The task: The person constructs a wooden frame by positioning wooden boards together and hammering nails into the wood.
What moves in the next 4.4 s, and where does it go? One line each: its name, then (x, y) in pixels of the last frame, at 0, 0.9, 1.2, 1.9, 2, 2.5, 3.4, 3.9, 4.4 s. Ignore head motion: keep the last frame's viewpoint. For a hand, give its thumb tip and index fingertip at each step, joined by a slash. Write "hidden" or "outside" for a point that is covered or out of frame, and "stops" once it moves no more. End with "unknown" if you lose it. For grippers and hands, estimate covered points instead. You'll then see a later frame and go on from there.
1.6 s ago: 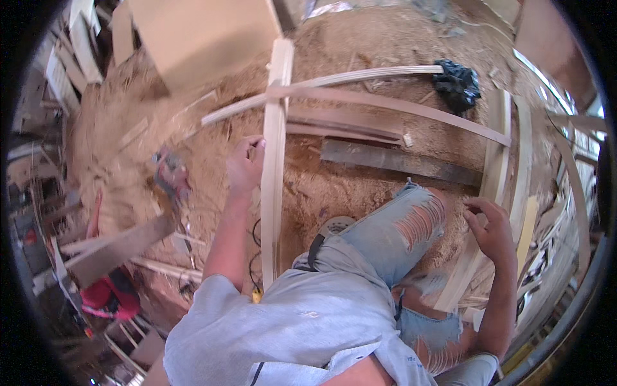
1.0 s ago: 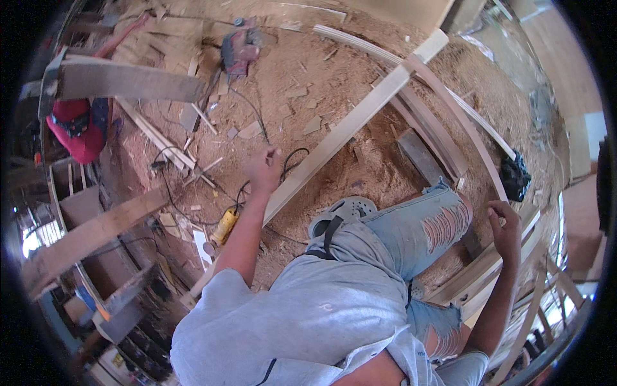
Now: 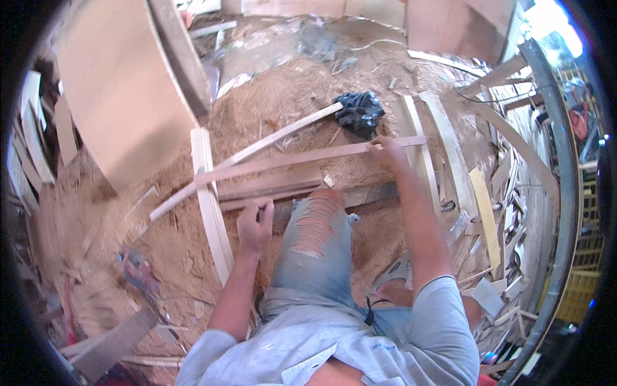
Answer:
reddish-brown wooden slat: (310, 156) (337, 154) stops
black plastic bag: (360, 114) (360, 114) (364, 111) (395, 105) (398, 108) (401, 94) (389, 122) (373, 114) (391, 86)
hammer: hidden hidden hidden (361, 80) (361, 80) (361, 80) (361, 80) (365, 95) (401, 97)
thin pale wooden strip: (246, 153) (246, 153) (279, 112) (222, 160) (236, 154) (228, 154) (252, 147) stops
left hand: (269, 205)/(268, 201) (302, 160)/(298, 160) (345, 111)/(344, 115) (336, 113)/(331, 110) (320, 113)/(316, 113) (319, 110)/(315, 113) (359, 118)/(339, 101) (380, 97)/(365, 96) (410, 109)/(417, 97)
right hand: (371, 147)/(374, 145) (352, 122)/(363, 108) (353, 121)/(360, 113) (424, 94)/(425, 88) (423, 93)/(423, 87) (424, 74)/(426, 70) (420, 115)/(425, 109) (390, 128)/(393, 124) (398, 100)/(393, 114)

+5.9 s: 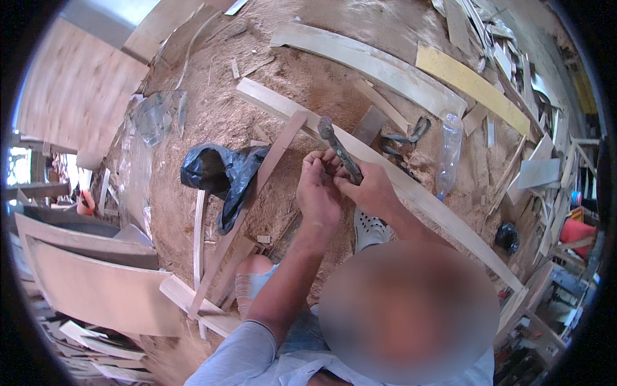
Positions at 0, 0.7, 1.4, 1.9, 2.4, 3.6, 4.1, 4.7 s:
reddish-brown wooden slat: (241, 212) (237, 220) (250, 227) (251, 228) (260, 225) stops
hammer: (339, 150) (316, 121) (325, 108) (334, 101) (343, 109) (365, 130) (357, 131) (373, 125)
left hand: (313, 161)/(318, 155) (284, 151)/(281, 146) (272, 152)/(268, 157) (282, 144)/(277, 149) (321, 126)/(317, 123) (332, 128)/(329, 117) (330, 128)/(321, 113) (307, 132)/(300, 113)
right hand: (337, 182)/(344, 177) (324, 144)/(333, 147) (318, 126)/(323, 123) (329, 120)/(335, 120) (340, 127)/(345, 124) (374, 156)/(378, 141) (369, 155)/(373, 135) (379, 162)/(381, 138)

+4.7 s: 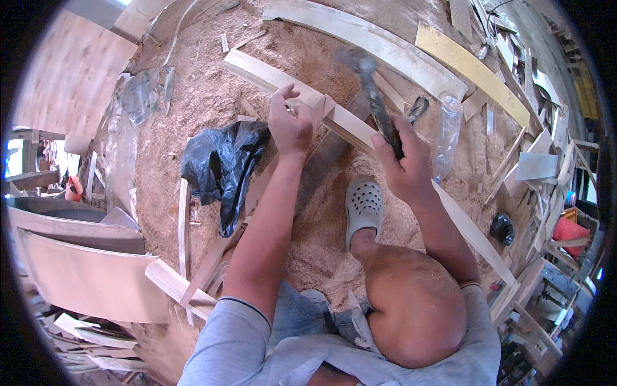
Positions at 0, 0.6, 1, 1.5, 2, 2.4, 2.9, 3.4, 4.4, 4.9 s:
hammer: (374, 96) (373, 105) (362, 112) (350, 111) (359, 108) (356, 92) (353, 101) (383, 103) (381, 115) (366, 111)
left hand: (302, 105)/(296, 85) (298, 103)/(295, 89) (300, 104)/(297, 90) (300, 104)/(298, 90) (297, 105)/(296, 91) (324, 122)/(323, 98) (338, 134)/(335, 116) (321, 99)/(315, 96) (332, 106)/(331, 99) (335, 105)/(330, 100)
right hand: (379, 136)/(382, 112) (381, 139)/(386, 116) (378, 139)/(384, 118) (373, 138)/(376, 119) (372, 140)/(378, 128) (351, 140)/(355, 134) (344, 148)/(346, 146) (369, 139)/(372, 134) (375, 150)/(379, 143) (375, 143)/(383, 130)

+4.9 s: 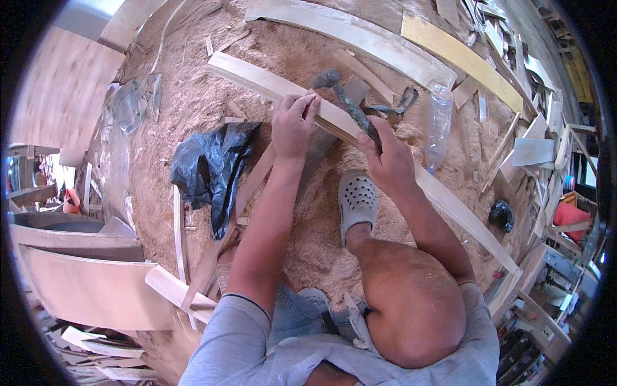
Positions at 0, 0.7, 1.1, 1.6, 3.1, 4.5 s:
hammer: (349, 104) (355, 106) (363, 103) (362, 106) (339, 109) (361, 95)
left hand: (318, 100)/(313, 96) (317, 100)/(314, 98) (309, 98)/(300, 97) (310, 99)/(306, 94) (316, 100)/(302, 94) (303, 130)/(284, 128)
right hand: (360, 136)/(368, 123) (362, 137)/(370, 119) (374, 135)/(379, 123) (372, 135)/(376, 125) (359, 137)/(365, 121) (371, 136)/(381, 118)

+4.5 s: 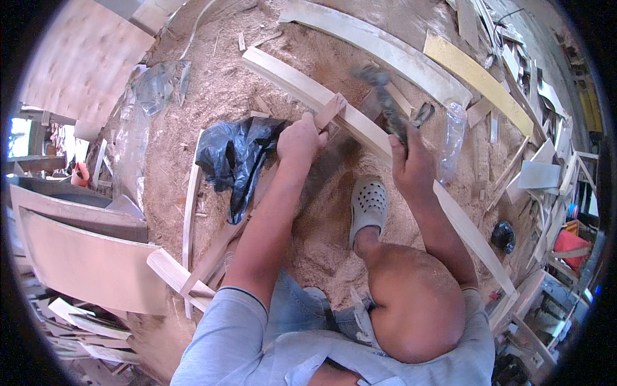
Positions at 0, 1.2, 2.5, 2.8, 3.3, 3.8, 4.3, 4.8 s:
reddish-brown wooden slat: (258, 193) (259, 189) (268, 192) (266, 188) (264, 194) (179, 223) (221, 181) (256, 189)
hammer: (388, 103) (419, 87) (404, 120) (398, 120) (398, 115) (403, 114) (400, 113) (402, 120)
left hand: (328, 131)/(309, 127) (328, 132)/(310, 126) (336, 136)/(322, 130) (333, 139)/(321, 126) (206, 252)/(221, 258) (100, 283)/(106, 261) (230, 185)/(216, 182) (260, 175)/(251, 175)
right hand: (393, 142)/(403, 126) (402, 134)/(410, 123) (405, 147)/(412, 144) (401, 148)/(408, 146) (401, 143)/(407, 144) (404, 142)/(407, 143) (400, 141)/(402, 143) (403, 147)/(407, 146)

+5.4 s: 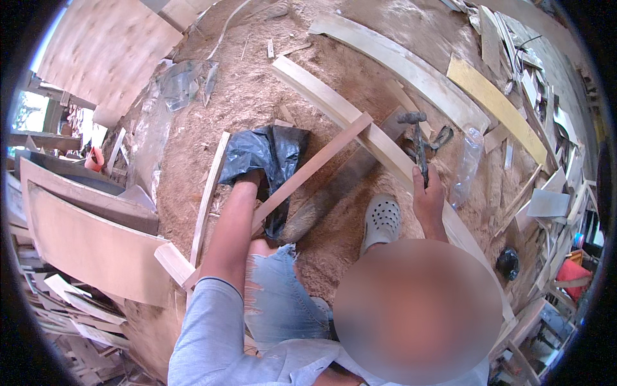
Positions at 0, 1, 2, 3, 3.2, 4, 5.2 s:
hammer: (418, 142) (417, 141) (409, 142) (383, 134) (380, 136) (403, 132) (396, 132)
right hand: (418, 169)/(421, 172) (416, 168)/(420, 168) (411, 169)/(414, 170) (380, 177)/(380, 179) (379, 174)/(380, 175) (410, 158)/(414, 153) (407, 159)/(416, 149)

